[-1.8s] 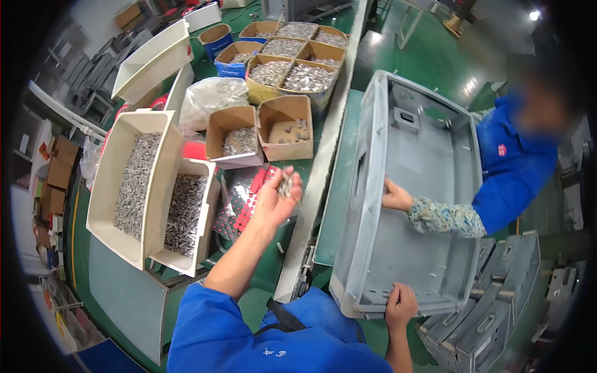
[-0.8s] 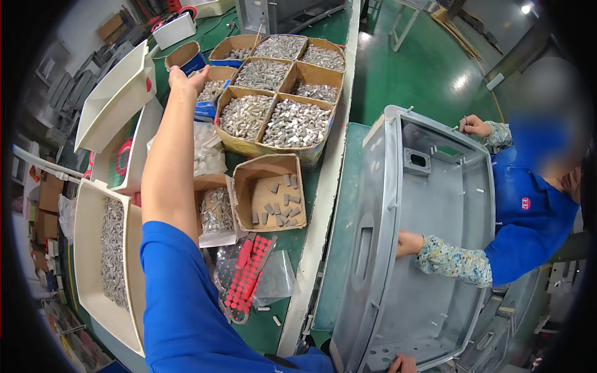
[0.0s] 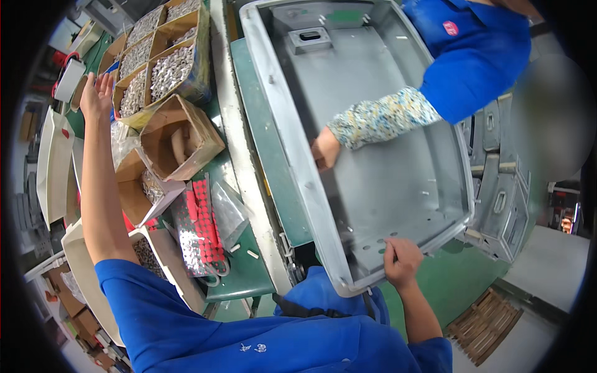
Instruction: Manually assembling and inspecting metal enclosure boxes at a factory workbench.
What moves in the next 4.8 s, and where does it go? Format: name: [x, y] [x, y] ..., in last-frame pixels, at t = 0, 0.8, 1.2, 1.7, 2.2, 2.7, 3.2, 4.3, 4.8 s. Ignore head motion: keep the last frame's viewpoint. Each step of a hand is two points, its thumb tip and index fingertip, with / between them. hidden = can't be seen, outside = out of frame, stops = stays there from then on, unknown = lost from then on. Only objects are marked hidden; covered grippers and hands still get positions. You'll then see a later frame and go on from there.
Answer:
gray metal enclosure box: [366, 145] [398, 179] [386, 169] [383, 162] [380, 158] [383, 155] [383, 157] [387, 152] [391, 138]
left hand: [90, 76]/[94, 78] [277, 220]/[268, 202] [295, 228]/[276, 208] [300, 230]/[278, 212] [294, 230]/[274, 212] [296, 228]/[276, 212] [295, 227]/[274, 212] [296, 223]/[272, 210] [292, 218]/[274, 205]
right hand: [391, 245]/[389, 242] [375, 246]/[380, 245] [367, 257]/[374, 253] [370, 266]/[369, 260] [368, 268]/[368, 263] [368, 268]/[368, 262] [368, 267]/[369, 262] [367, 263]/[372, 265] [365, 261]/[372, 261]

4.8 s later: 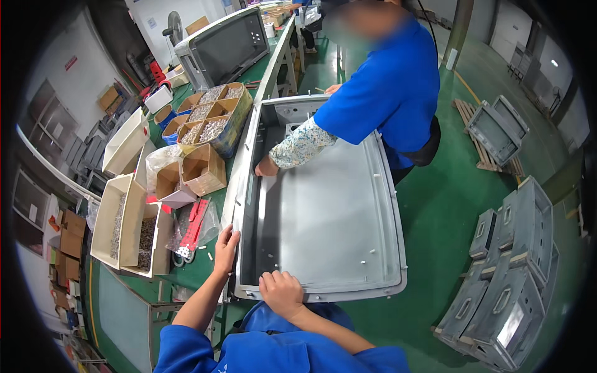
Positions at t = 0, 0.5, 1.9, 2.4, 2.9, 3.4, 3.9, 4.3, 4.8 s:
gray metal enclosure box: [322, 200] [318, 200] [312, 199] [313, 200] [310, 200] [308, 203] [304, 200] [300, 203] [298, 203]
left hand: [236, 233]/[233, 225] [237, 233]/[235, 226] [239, 233]/[236, 226] [239, 233]/[236, 226] [240, 233]/[236, 226] [241, 232]/[237, 225] [221, 277]/[219, 270] [236, 348]/[242, 343] unknown

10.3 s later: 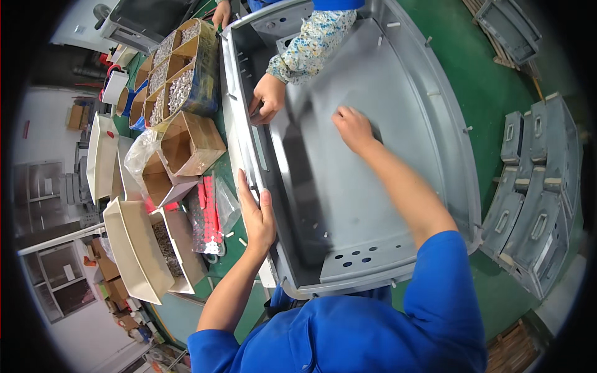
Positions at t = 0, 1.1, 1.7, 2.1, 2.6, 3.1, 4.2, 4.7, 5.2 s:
gray metal enclosure box: [345, 149] [346, 157] [347, 161] [347, 161] hidden hidden [346, 159] [344, 156] [342, 153]
right hand: [340, 123]/[338, 120] [286, 173]/[282, 171] [273, 170]/[274, 167] [275, 167]/[273, 164] [271, 165]/[273, 168] [271, 169]/[274, 166] [285, 149]/[279, 144] [271, 127]/[267, 125] [266, 123]/[262, 121]

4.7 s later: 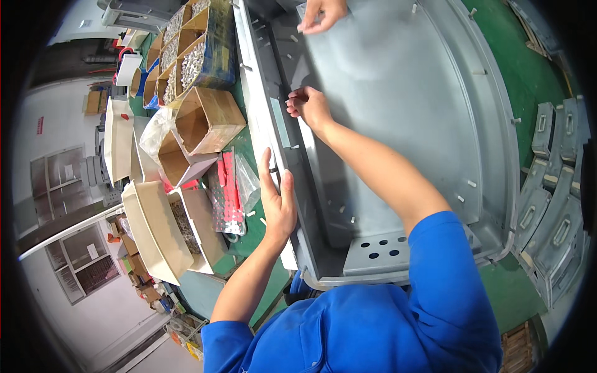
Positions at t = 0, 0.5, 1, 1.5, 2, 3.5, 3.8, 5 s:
right hand: [294, 99]/[290, 98] [289, 95]/[284, 93] [283, 92]/[287, 96] [283, 93]/[290, 95] [332, 121]/[333, 117] [283, 140]/[277, 136] [277, 145]/[273, 142] [278, 151]/[280, 150]

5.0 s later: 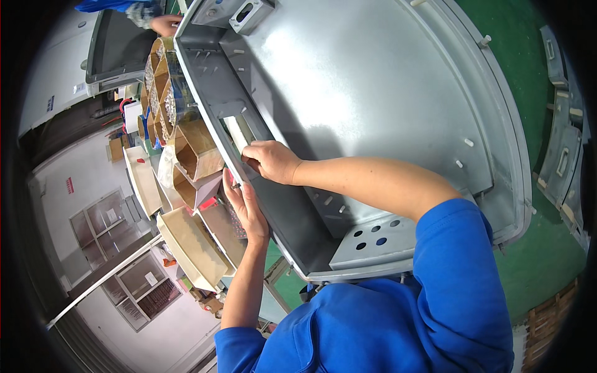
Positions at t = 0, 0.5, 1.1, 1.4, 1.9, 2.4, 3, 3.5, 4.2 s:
gray metal enclosure box: [350, 121] [348, 122] [347, 122] [345, 122] [341, 123] [344, 128] [355, 152] [354, 134] [333, 122]
left hand: [243, 185]/[224, 172] [244, 185]/[227, 170] [244, 185]/[227, 169] [244, 186]/[226, 171] [245, 185]/[228, 169] [246, 183]/[228, 169] [245, 176]/[224, 163] [244, 172]/[229, 161] [241, 178]/[239, 162]
right hand: [251, 163]/[252, 160] [250, 162]/[253, 160] [249, 163]/[254, 159] [246, 160]/[254, 157] [250, 163]/[254, 159] [245, 135]/[255, 131] [304, 149]/[311, 144] [400, 250]/[401, 244] [405, 222]/[411, 215]

